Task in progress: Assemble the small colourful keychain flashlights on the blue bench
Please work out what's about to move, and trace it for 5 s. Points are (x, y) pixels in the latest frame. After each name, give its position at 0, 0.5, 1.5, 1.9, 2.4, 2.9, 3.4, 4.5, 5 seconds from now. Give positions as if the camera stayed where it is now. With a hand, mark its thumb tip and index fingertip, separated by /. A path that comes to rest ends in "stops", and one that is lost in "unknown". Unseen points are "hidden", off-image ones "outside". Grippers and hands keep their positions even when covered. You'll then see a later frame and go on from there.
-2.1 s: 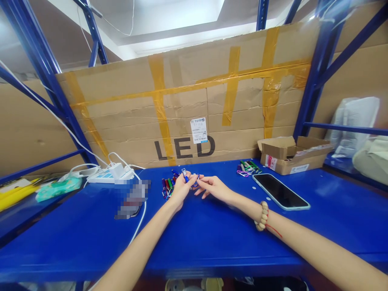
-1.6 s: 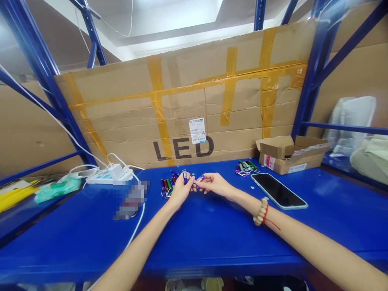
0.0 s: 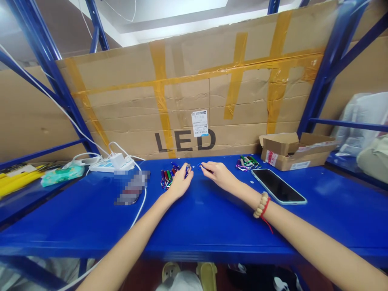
blue keychain flashlight: (187, 171) (192, 174) (196, 180) (194, 176) (197, 177) (195, 177) (197, 178) (200, 177) (201, 179)
left hand: (194, 172)/(190, 174) (194, 180)/(194, 179) (192, 184)/(193, 176) (186, 167)/(186, 168) (182, 163)/(185, 166) (181, 163)/(184, 166) (182, 164)/(186, 167) (185, 165)/(189, 168) (186, 165)/(189, 167)
right hand: (200, 169)/(199, 173) (198, 171)/(195, 173) (194, 183)/(189, 176) (195, 180)/(188, 175) (196, 180)/(190, 177) (196, 179)/(189, 177) (195, 181)/(189, 178) (195, 180)/(191, 177) (194, 183)/(194, 180)

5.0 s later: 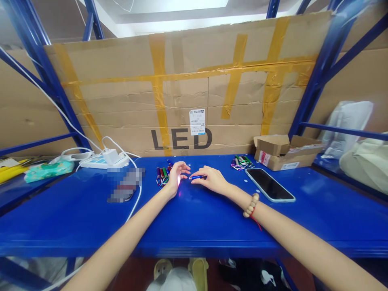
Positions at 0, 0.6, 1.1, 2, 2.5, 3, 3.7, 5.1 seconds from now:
blue keychain flashlight: (198, 177) (196, 178) (220, 166) hidden hidden hidden hidden hidden
blue keychain flashlight: hidden hidden hidden hidden (175, 161) (189, 166) (199, 170) (196, 173)
left hand: (183, 162)/(186, 165) (183, 162)/(186, 165) (171, 160)/(172, 161) (160, 156)/(161, 157) (159, 155)/(160, 157) (170, 154)/(172, 156) (196, 170)/(199, 165) (178, 160)/(186, 161)
right hand: (190, 181)/(190, 178) (192, 177)/(190, 180) (218, 166)/(217, 165) (171, 162)/(174, 163) (177, 160)/(180, 160) (193, 168)/(193, 166) (200, 170)/(195, 166) (198, 173)/(192, 172)

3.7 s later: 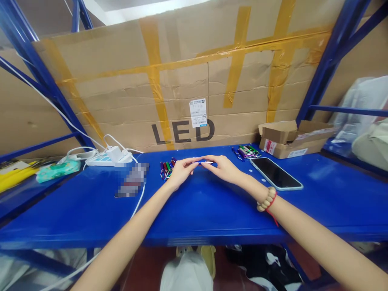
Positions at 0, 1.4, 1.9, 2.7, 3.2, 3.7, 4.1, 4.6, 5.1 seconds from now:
blue keychain flashlight: (202, 162) (199, 166) (202, 167) (202, 167) (200, 168) (200, 170) (202, 168) (213, 162) (228, 154)
left hand: (199, 163)/(202, 158) (180, 154)/(188, 154) (180, 154)/(189, 155) (181, 154)/(189, 155) (181, 153)/(189, 155) (181, 154)/(189, 156) (182, 155)/(191, 156) (180, 154)/(186, 155) (166, 149)/(171, 149)
right hand: (203, 163)/(198, 159) (201, 166)/(195, 165) (199, 169)/(196, 167) (199, 169)/(196, 166) (200, 169)/(195, 168) (197, 173)/(195, 171) (199, 172)/(196, 169) (217, 164)/(213, 164) (225, 155)/(225, 153)

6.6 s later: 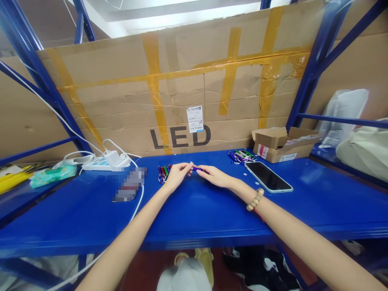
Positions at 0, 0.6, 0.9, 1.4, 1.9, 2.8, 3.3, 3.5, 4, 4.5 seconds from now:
purple keychain flashlight: (196, 167) (198, 170) (199, 172) (197, 172) (199, 172) (200, 173) (198, 172) (196, 171) (197, 172) (225, 160)
left hand: (195, 164)/(197, 167) (179, 158)/(185, 159) (180, 158)/(185, 160) (179, 159)/(185, 160) (180, 159)/(185, 160) (180, 159)/(186, 161) (181, 160)/(186, 161) (181, 160)/(186, 162) (181, 160)/(187, 162) (179, 160)/(184, 161)
right hand: (197, 171)/(190, 168) (197, 172)/(192, 171) (196, 174)/(192, 173) (199, 170)/(193, 171) (197, 173)/(194, 174) (197, 174)/(194, 174) (196, 173)/(193, 172) (197, 171)/(192, 171) (197, 171)/(193, 172) (223, 160)/(222, 160)

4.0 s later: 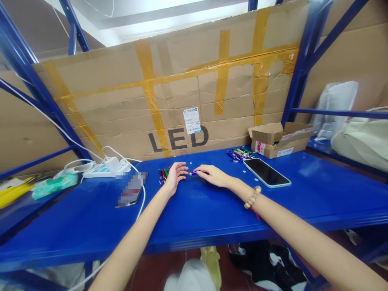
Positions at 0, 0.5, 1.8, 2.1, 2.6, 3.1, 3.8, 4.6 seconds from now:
purple keychain flashlight: (197, 173) (224, 159) hidden hidden hidden hidden hidden hidden
red keychain flashlight: hidden hidden (184, 165) (187, 168) (188, 170) (192, 175) (192, 175) (193, 171)
left hand: (181, 162)/(186, 163) (179, 162)/(183, 162) (181, 158)/(182, 162) (185, 158)/(183, 167) (178, 160)/(179, 166) (172, 160)/(176, 163) (175, 159)/(183, 161) (174, 160)/(182, 162)
right hand: (197, 172)/(193, 173) (222, 159)/(221, 159) (188, 171)/(187, 170) (187, 172)/(185, 173) (188, 173)/(183, 172) (188, 179)/(186, 178) (186, 179)/(186, 179) (188, 174)/(188, 175)

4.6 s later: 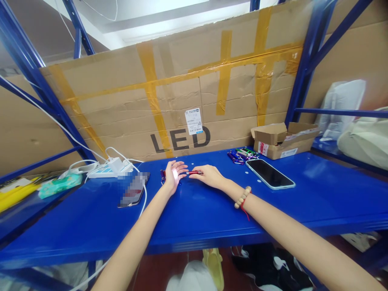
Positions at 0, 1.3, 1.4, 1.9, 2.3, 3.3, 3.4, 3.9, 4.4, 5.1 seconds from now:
red keychain flashlight: (195, 172) (194, 173) (194, 173) (195, 171) (220, 159) (231, 157) stops
right hand: (189, 175)/(190, 176) (189, 177)/(190, 177) (189, 177)/(190, 177) (190, 172)/(190, 173) (222, 160)/(220, 162) (201, 165)/(201, 167) (198, 168)/(198, 168) (193, 178)/(193, 178) (193, 176)/(191, 175) (194, 171)/(189, 171)

